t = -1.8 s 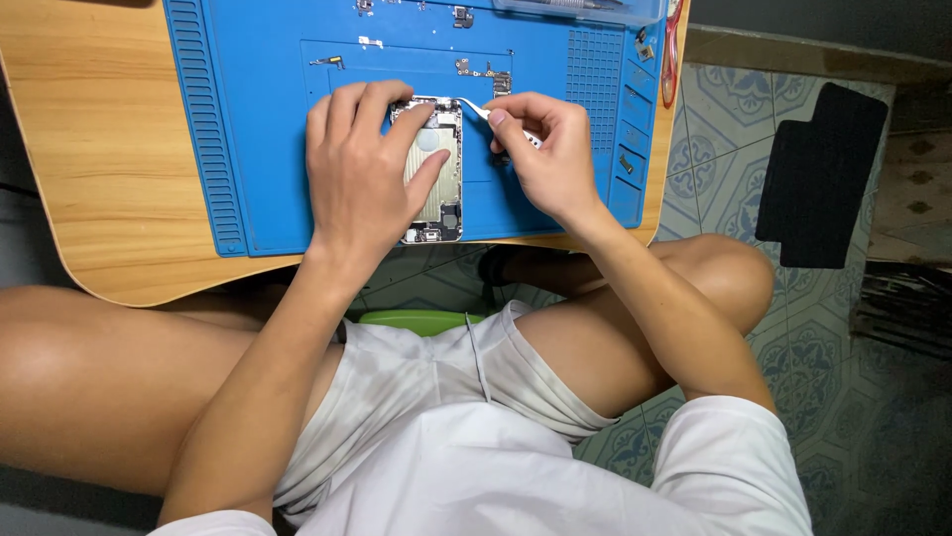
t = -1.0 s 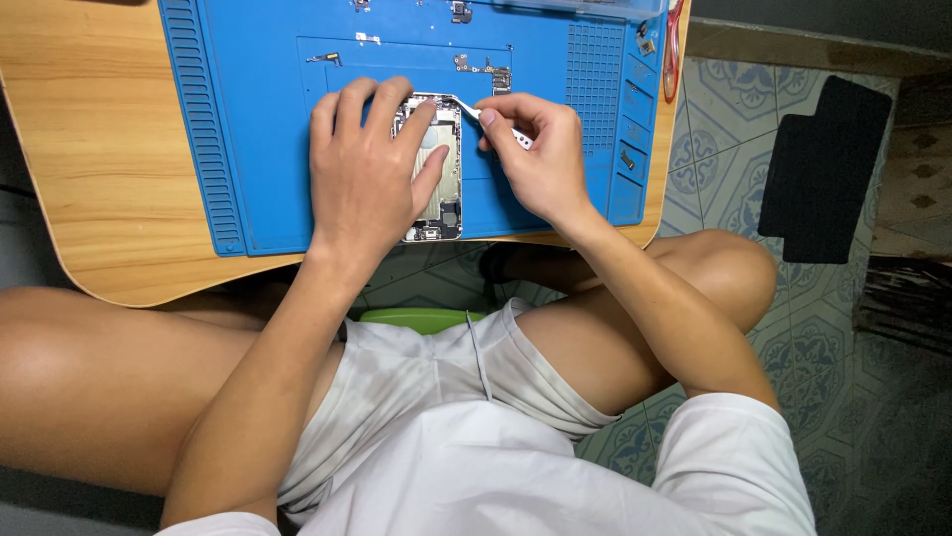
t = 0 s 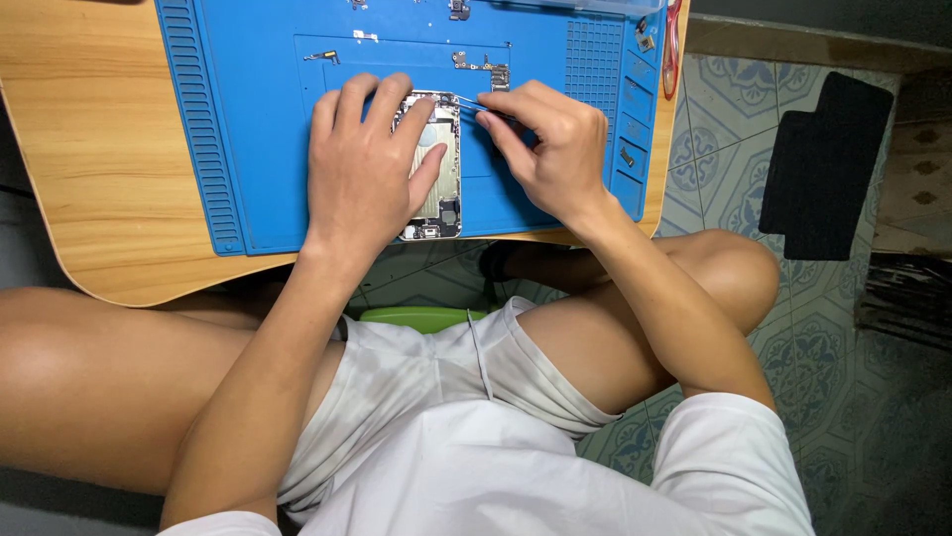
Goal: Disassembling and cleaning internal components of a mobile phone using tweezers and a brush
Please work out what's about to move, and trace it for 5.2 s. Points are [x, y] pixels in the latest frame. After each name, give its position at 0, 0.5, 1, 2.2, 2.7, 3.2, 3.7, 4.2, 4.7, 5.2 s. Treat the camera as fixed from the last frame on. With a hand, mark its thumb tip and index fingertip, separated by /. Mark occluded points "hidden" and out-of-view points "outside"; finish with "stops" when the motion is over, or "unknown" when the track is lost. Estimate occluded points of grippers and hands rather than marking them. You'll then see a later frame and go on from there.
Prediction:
curved metal tweezers: [488, 110] [485, 110] [483, 104] [484, 104] [478, 105] [470, 115] [470, 114] [505, 69] [542, 53] [529, 37]
right hand: [480, 110]/[477, 100] [480, 112]/[477, 100] [482, 105]/[476, 95] [482, 103]/[477, 93] [462, 113]/[450, 96] [455, 117]/[444, 102] [455, 116]/[441, 101] [489, 72]/[494, 23] [534, 25]/[547, 2] [504, 34]/[498, 39]

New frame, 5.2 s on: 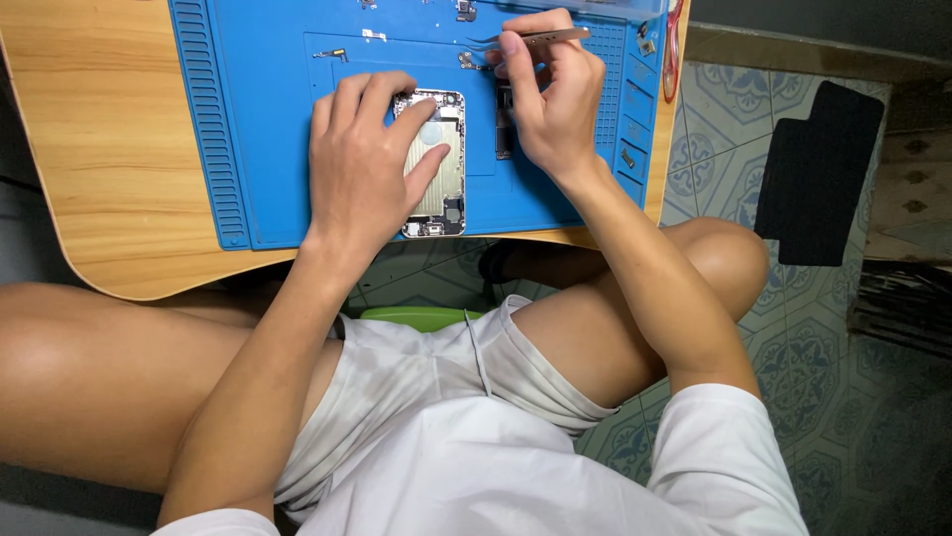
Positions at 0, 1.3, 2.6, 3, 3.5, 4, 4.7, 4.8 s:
curved metal tweezers: [535, 39] [514, 64] stops
right hand: [511, 35]/[504, 40] [489, 62]/[481, 71] [486, 72]/[481, 79] stops

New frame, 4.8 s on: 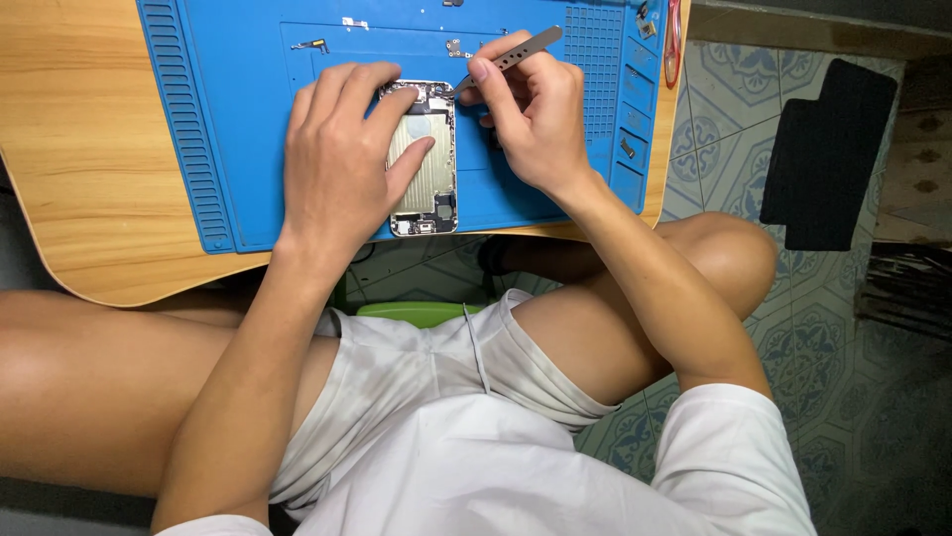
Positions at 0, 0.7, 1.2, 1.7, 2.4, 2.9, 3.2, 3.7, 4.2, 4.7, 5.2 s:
curved metal tweezers: [507, 60] [479, 76] [470, 87] [474, 82] [484, 58] [506, 51] [524, 64] [516, 76] [467, 113] [462, 106] [455, 111]
left hand: [429, 139]/[409, 94] [416, 135]/[393, 101] [420, 138]/[396, 95] [419, 134]/[398, 95] [418, 132]/[398, 100] [424, 136]/[405, 86] [433, 120]/[424, 91] [413, 118]/[410, 119] [424, 145]/[421, 136] [428, 143]/[421, 144] [428, 142]/[421, 144]
right hand: [475, 62]/[471, 69] [450, 78]/[449, 100] [444, 86]/[439, 85] [450, 79]/[446, 85] [458, 54]/[448, 64] [481, 46]/[472, 57] [502, 57]/[494, 66] [505, 76]/[484, 65] [458, 111]/[444, 108] [448, 107]/[443, 98] [444, 113]/[440, 102]

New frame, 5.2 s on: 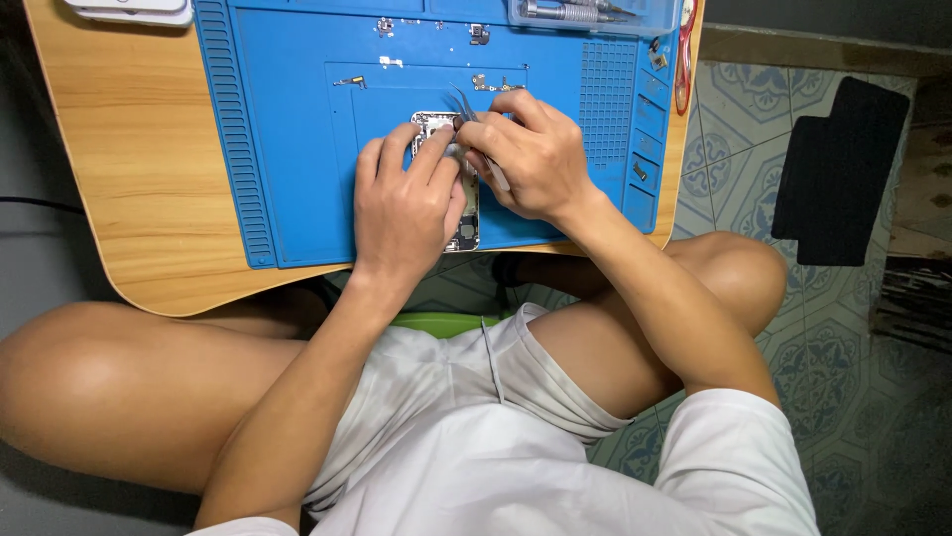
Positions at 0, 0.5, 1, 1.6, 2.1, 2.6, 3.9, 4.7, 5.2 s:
curved metal tweezers: [479, 141] [493, 120] [549, 91] [568, 126] [502, 200] [495, 154] [491, 153] [479, 120] [473, 123]
left hand: [452, 168]/[446, 169] [457, 164]/[452, 167] [460, 162]/[456, 162] [449, 156]/[452, 159] [467, 179]/[477, 182] [453, 150]/[459, 157] [447, 126]/[457, 134] [449, 169]/[437, 126] [451, 164]/[439, 123]
right hand: [469, 143]/[465, 132] [482, 121]/[470, 121] [553, 86]/[510, 59] [545, 118]/[502, 116] [484, 172]/[474, 183] [476, 152]/[469, 151] [479, 139]/[462, 137] [465, 116]/[460, 114] [467, 115]/[460, 114]

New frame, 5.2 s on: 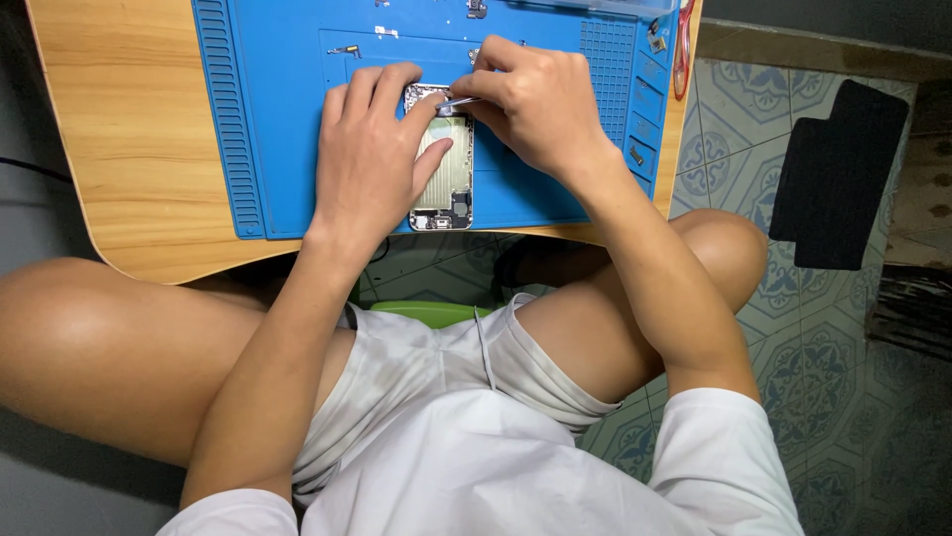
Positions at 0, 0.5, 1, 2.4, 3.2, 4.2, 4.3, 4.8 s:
curved metal tweezers: [470, 100] [474, 99] [597, 44] [492, 38] [510, 45] [527, 75] [526, 97] [574, 98]
left hand: [448, 141]/[436, 97] [448, 140]/[436, 100] [446, 141]/[438, 97] [448, 134]/[434, 86] [448, 133]/[434, 88] [451, 104]/[441, 78] [449, 95]/[449, 86] [447, 96]/[448, 103]
right hand: [464, 92]/[457, 89] [467, 93]/[456, 87] [581, 25]/[534, 49] [472, 35]/[470, 27] [490, 38]/[490, 45] [489, 73]/[488, 73] [487, 96]/[487, 93] [528, 100]/[528, 96]

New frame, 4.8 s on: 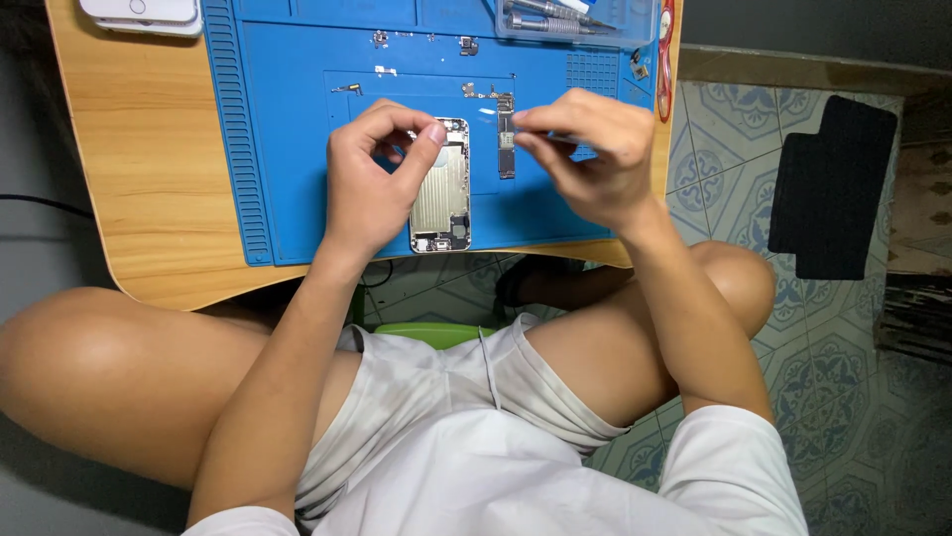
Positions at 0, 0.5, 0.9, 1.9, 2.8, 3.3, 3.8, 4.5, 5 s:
curved metal tweezers: [543, 131] [610, 141] [594, 98] stops
small blue-handled screwdriver: hidden outside outside [579, 36] [531, 134] [518, 132] [518, 135] [515, 132] [518, 114]
left hand: [440, 126]/[442, 133] [440, 123]/[441, 127] [443, 128]/[439, 129] [446, 133]/[446, 135] [471, 150]/[459, 155] [468, 153]/[456, 151] [471, 155]/[457, 154] [468, 153]/[456, 150] [447, 145]/[435, 129]
right hand: [516, 128]/[515, 125] [614, 124]/[597, 119] [609, 113]/[591, 91] [564, 45]/[561, 34] [525, 132]/[515, 129] [513, 131]/[504, 130] [513, 133]/[506, 131] [510, 130]/[503, 131] [512, 108]/[507, 113]

